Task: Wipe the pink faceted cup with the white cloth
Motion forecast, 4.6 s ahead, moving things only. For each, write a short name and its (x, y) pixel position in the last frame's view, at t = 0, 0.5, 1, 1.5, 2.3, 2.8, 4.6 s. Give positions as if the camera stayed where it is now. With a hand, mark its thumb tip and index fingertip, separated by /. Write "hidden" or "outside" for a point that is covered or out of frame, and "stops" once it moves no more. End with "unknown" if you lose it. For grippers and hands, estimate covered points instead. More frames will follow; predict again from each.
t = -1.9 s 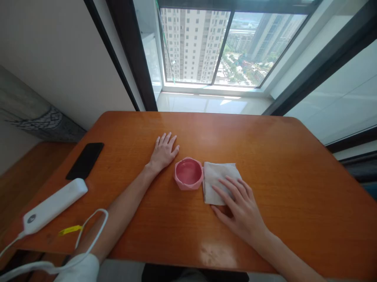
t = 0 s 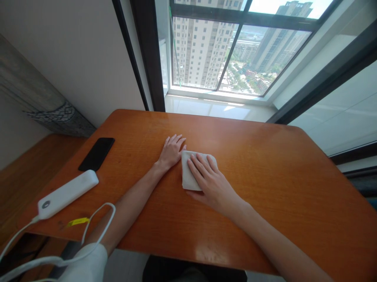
pink faceted cup: hidden (189, 166) (213, 206) (214, 229) outside (211, 263) (202, 164)
white cloth: (197, 170) (199, 171) (238, 227) outside outside outside hidden
left hand: (185, 146)/(186, 140) (185, 148)/(190, 146) (225, 237)/(214, 193) (228, 275)/(215, 207) outside/(220, 280) outside/(217, 242) (208, 165)/(205, 148)
right hand: (191, 190)/(186, 161) (194, 185)/(192, 185) (237, 213)/(221, 203) outside outside outside unknown

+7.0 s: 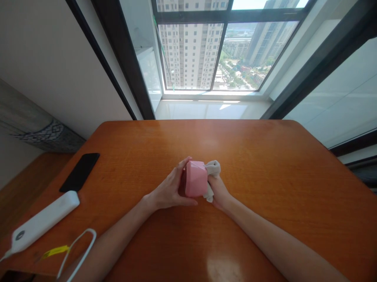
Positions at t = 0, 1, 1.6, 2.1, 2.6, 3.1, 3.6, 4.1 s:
pink faceted cup: (196, 179) (193, 182) (193, 182) (194, 183) (192, 182) (192, 184) (193, 183) (188, 184)
white cloth: (211, 176) (208, 176) (209, 177) (208, 177) (208, 177) (208, 178) (208, 178) (205, 180)
left hand: (197, 207)/(188, 157) (194, 205)/(189, 163) (194, 204)/(190, 163) (194, 201)/(192, 167) (194, 211)/(187, 161) (196, 207)/(190, 164) (194, 202)/(191, 168) (194, 205)/(188, 162)
right hand: (199, 169)/(202, 174) (196, 172)/(198, 176) (196, 172)/(197, 173) (195, 172)/(195, 175) (195, 174)/(196, 177) (194, 175)/(196, 176) (194, 173)/(196, 176) (192, 177)/(194, 181)

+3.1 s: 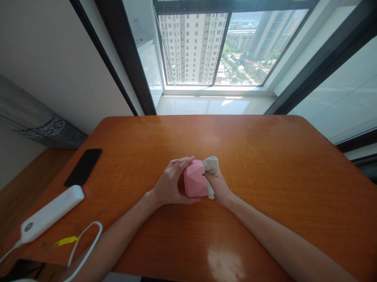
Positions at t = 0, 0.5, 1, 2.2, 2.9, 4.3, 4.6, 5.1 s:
left hand: (199, 201)/(193, 159) (197, 197)/(195, 163) (197, 199)/(191, 158) (199, 202)/(196, 166) (199, 202)/(196, 168) (197, 204)/(194, 164) (197, 213)/(201, 181) (199, 203)/(199, 168)
right hand: (197, 170)/(199, 171) (197, 168)/(199, 171) (195, 172)/(197, 176) (198, 170)/(200, 172) (197, 170)/(198, 174) (195, 175)/(200, 182) (195, 171)/(197, 178) (196, 173)/(202, 183)

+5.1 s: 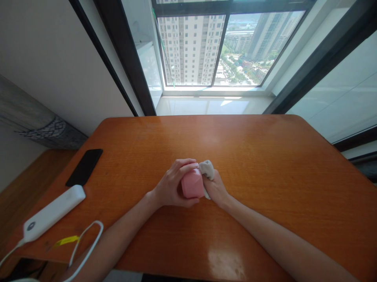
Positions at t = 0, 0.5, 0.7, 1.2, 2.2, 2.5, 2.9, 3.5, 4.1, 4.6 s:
left hand: (199, 201)/(198, 167) (197, 199)/(201, 178) (198, 205)/(198, 169) (197, 209)/(196, 171) (198, 206)/(198, 171) (199, 202)/(196, 164) (198, 209)/(192, 162) (199, 201)/(193, 160) (199, 201)/(193, 160) (196, 198)/(197, 167)

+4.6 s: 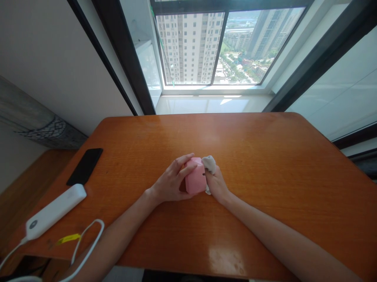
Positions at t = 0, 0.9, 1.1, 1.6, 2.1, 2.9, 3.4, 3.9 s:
left hand: (195, 195)/(196, 165) (197, 200)/(194, 162) (198, 197)/(192, 157) (196, 196)/(195, 162) (197, 202)/(192, 158) (197, 203)/(192, 157) (196, 198)/(191, 157) (196, 192)/(196, 163)

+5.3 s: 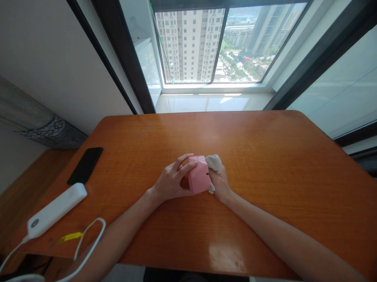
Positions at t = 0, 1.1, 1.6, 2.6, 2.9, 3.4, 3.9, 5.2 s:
left hand: (199, 190)/(195, 164) (198, 191)/(194, 165) (199, 190)/(194, 165) (198, 190)/(195, 165) (198, 189)/(195, 165) (198, 189)/(195, 163) (194, 188)/(195, 162) (200, 195)/(194, 156)

